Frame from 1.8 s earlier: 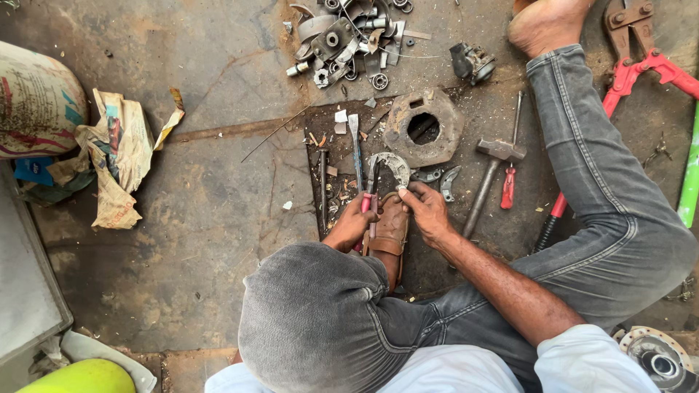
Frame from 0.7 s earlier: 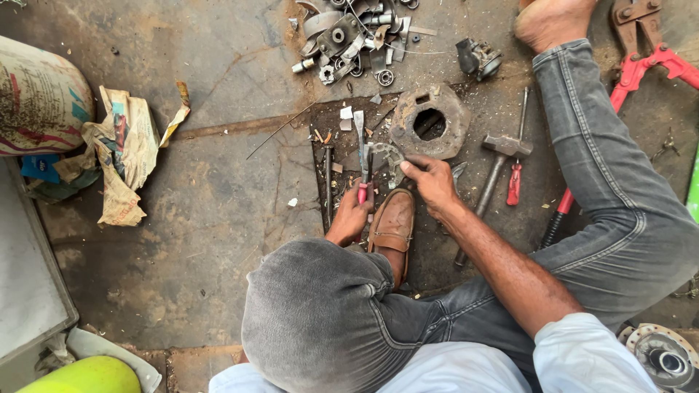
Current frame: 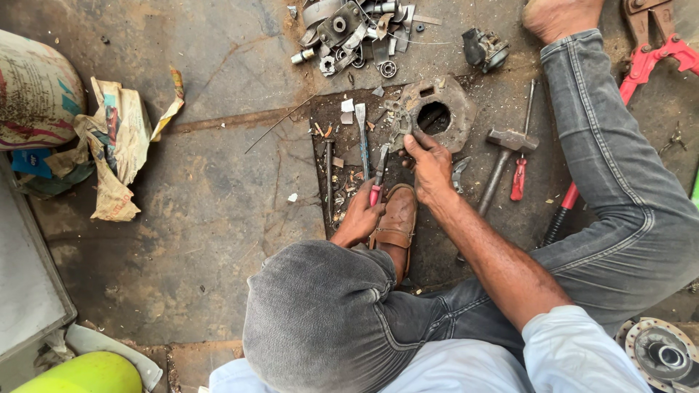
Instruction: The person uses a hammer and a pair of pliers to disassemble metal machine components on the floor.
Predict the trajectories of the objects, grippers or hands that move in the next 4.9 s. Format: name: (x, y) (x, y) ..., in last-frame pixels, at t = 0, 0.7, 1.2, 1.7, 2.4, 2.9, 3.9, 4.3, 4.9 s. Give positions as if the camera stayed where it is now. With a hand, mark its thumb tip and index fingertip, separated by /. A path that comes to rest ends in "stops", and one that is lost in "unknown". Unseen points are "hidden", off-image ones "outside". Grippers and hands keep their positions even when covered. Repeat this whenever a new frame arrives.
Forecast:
red-handled pliers: (377, 183) (372, 183) (371, 181) (348, 177) (351, 174) (367, 168) (374, 162) (376, 161) (378, 168)
curved metal brake shoe: (398, 123) (396, 120) (391, 121) (367, 119) (369, 115) (387, 112) (396, 108) (399, 107) (401, 118)
left hand: (383, 208)/(376, 177) (377, 204)/(373, 176) (391, 201)/(378, 188) (366, 199)/(358, 190) (367, 190)/(368, 183) (385, 185)/(374, 177) (388, 181)/(378, 172) (389, 182)/(379, 173) (389, 186)/(380, 179)
right hand: (407, 140)/(405, 134) (399, 141)/(398, 135) (396, 140)/(399, 131) outside (554, 326)/(546, 319) (547, 339)/(553, 331) (650, 355)/(682, 369) (481, 219)/(504, 210) (494, 190)/(496, 189)

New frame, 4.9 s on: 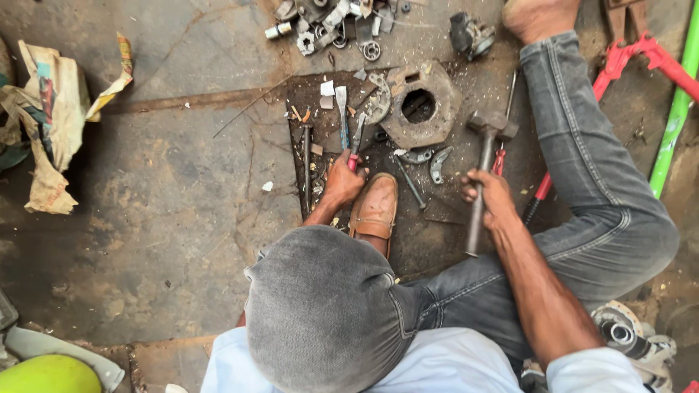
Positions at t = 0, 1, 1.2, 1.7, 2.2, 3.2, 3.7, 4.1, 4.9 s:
red-handled pliers: (355, 151) (362, 147) (368, 145) (368, 141) (366, 142) (361, 140) (366, 144) (355, 139) (360, 141)
metal-handled hammer: (486, 156) (460, 135) (531, 136) (509, 122) (452, 115) (420, 120) (437, 125) (569, 82) (429, 127)
curved metal brake shoe: (379, 98) (391, 97) (394, 98) (397, 94) (394, 93) (393, 101) (396, 107) (391, 95) (394, 105)
left hand: (366, 170)/(357, 162) (373, 166)/(364, 154) (374, 165)/(365, 152) (371, 165)/(369, 150) (371, 162)/(364, 147) (362, 168)/(358, 150) (363, 167)/(362, 148) (350, 162)/(351, 146) (356, 160)/(354, 150)
right hand: (470, 174)/(471, 173) (472, 167)/(478, 178) (479, 165)/(485, 152) (489, 171)/(489, 163) (468, 156)/(477, 164) (439, 143)/(457, 151) (446, 151)/(462, 153) (485, 131)/(492, 123) (437, 153)/(454, 159)

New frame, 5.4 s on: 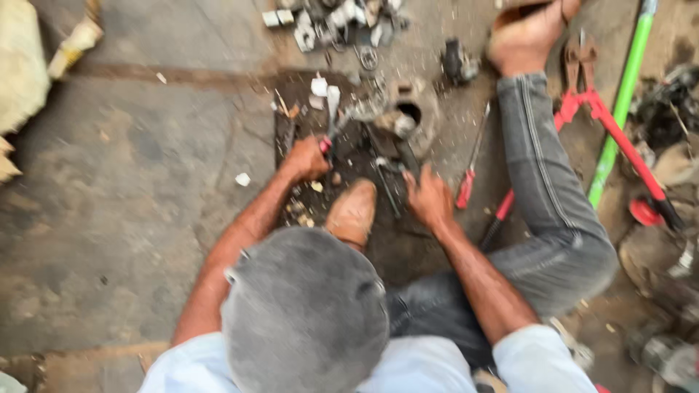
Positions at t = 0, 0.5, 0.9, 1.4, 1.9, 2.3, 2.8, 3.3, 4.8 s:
red-handled pliers: (330, 138) (333, 141) (333, 146) (336, 143) (339, 148) (335, 141) (333, 141) (332, 138) (341, 177)
metal-handled hammer: (405, 148) (510, 171) (475, 132) (403, 152) (386, 162) (475, 146) (554, 111) (485, 118) (432, 168)
curved metal brake shoe: (368, 106) (375, 108) (374, 112) (370, 111) (376, 112) (375, 104) (370, 105) (373, 106) (393, 139)
left hand: (330, 165)/(331, 148) (330, 166)/(329, 156) (333, 170)/(330, 158) (338, 176)/(336, 158) (339, 166)/(338, 153) (330, 165)/(326, 162) (328, 166)/(325, 162) (329, 166)/(328, 153) (340, 194)/(337, 182)
right hand: (411, 168)/(425, 171) (428, 168)/(440, 160) (463, 184)/(453, 192) (416, 188)/(424, 192) (401, 182)/(414, 187) (440, 171)/(443, 170) (519, 175)/(502, 164) (479, 162)/(469, 178) (412, 146)/(414, 134)

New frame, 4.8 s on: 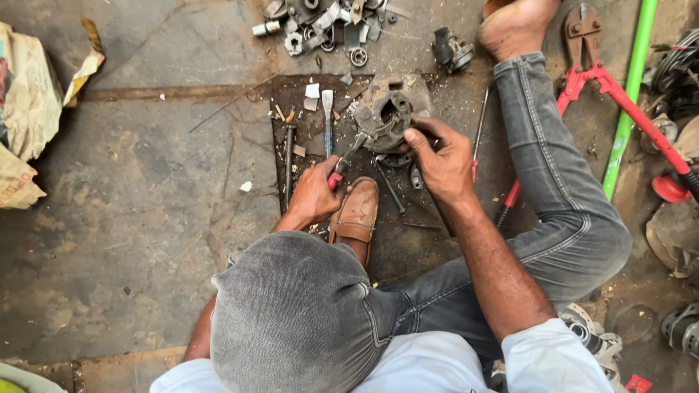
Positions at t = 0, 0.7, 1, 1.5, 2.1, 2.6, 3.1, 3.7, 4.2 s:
red-handled pliers: (341, 168) (348, 168) (342, 156) (348, 145) (352, 142) (353, 143) (351, 143) (345, 145) (327, 147)
metal-handled hammer: (421, 169) (421, 169) (421, 169) (401, 136) (390, 138) (390, 143) (481, 152) (501, 147) (388, 169)
curved metal brake shoe: (390, 126) (386, 115) (370, 106) (370, 93) (380, 94) (373, 93) (378, 98) (371, 97) (346, 91)
left hand: (341, 185)/(338, 173) (364, 191)/(355, 181) (356, 176)/(344, 168) (355, 162)/(346, 150) (357, 163)/(349, 150) (354, 161)/(351, 147) (352, 164)/(347, 151) (347, 166)/(342, 155) (343, 167)/(331, 162)
right hand: (408, 132)/(410, 119) (406, 125)/(405, 123) (428, 150)/(447, 144) (410, 187)/(421, 187) (417, 174)/(431, 177) (413, 162)/(432, 160) (439, 166)/(453, 164) (443, 173)/(455, 165) (404, 198)/(413, 202)

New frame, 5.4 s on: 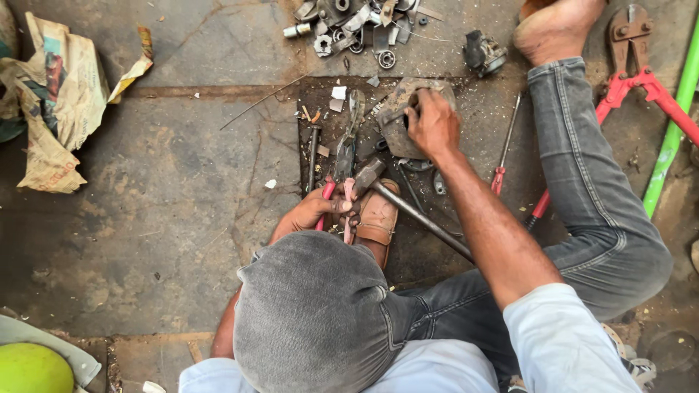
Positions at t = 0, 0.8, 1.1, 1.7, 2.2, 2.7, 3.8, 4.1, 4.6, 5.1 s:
red-handled pliers: (340, 180) (353, 181) (350, 175) (361, 114) (444, 112) (405, 131) (421, 140) (480, 160) (467, 143) (467, 140)
curved metal brake shoe: (395, 112) (395, 129) (423, 131) (505, 162) (685, 334) hidden hidden hidden hidden hidden
left hand: (348, 206)/(353, 197) (351, 209)/(355, 187) (348, 201)/(352, 173) (345, 151)/(356, 125) (421, 146)/(422, 127) (384, 163)/(382, 148) (390, 169)/(398, 157) (446, 178)/(446, 165) (433, 162)/(434, 154) (432, 159)/(434, 153)
right hand: (410, 108)/(418, 96) (404, 127)/(407, 122) (434, 125)/(435, 116) (531, 159)/(525, 144) (693, 340)/outside (514, 300)/(522, 295) (521, 243)/(533, 244) (565, 65)/(584, 60) (549, 7)/(570, 2) (536, 18)/(555, 14)

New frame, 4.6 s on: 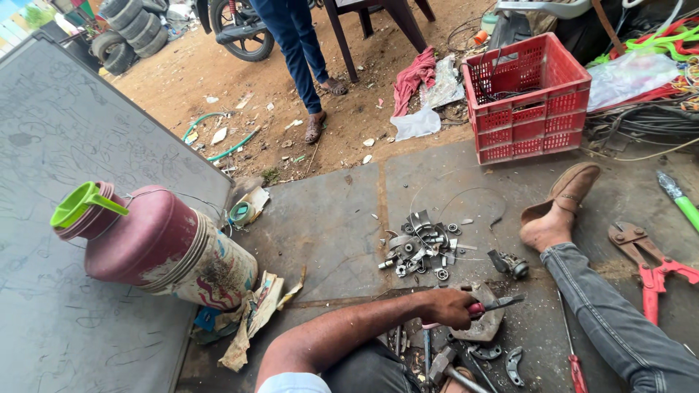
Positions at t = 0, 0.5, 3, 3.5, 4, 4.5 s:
red-handled pliers: (483, 308) (483, 307) hidden hidden hidden (465, 288)
right hand: (515, 234)/(528, 229) (509, 240)/(523, 236) outside outside outside outside

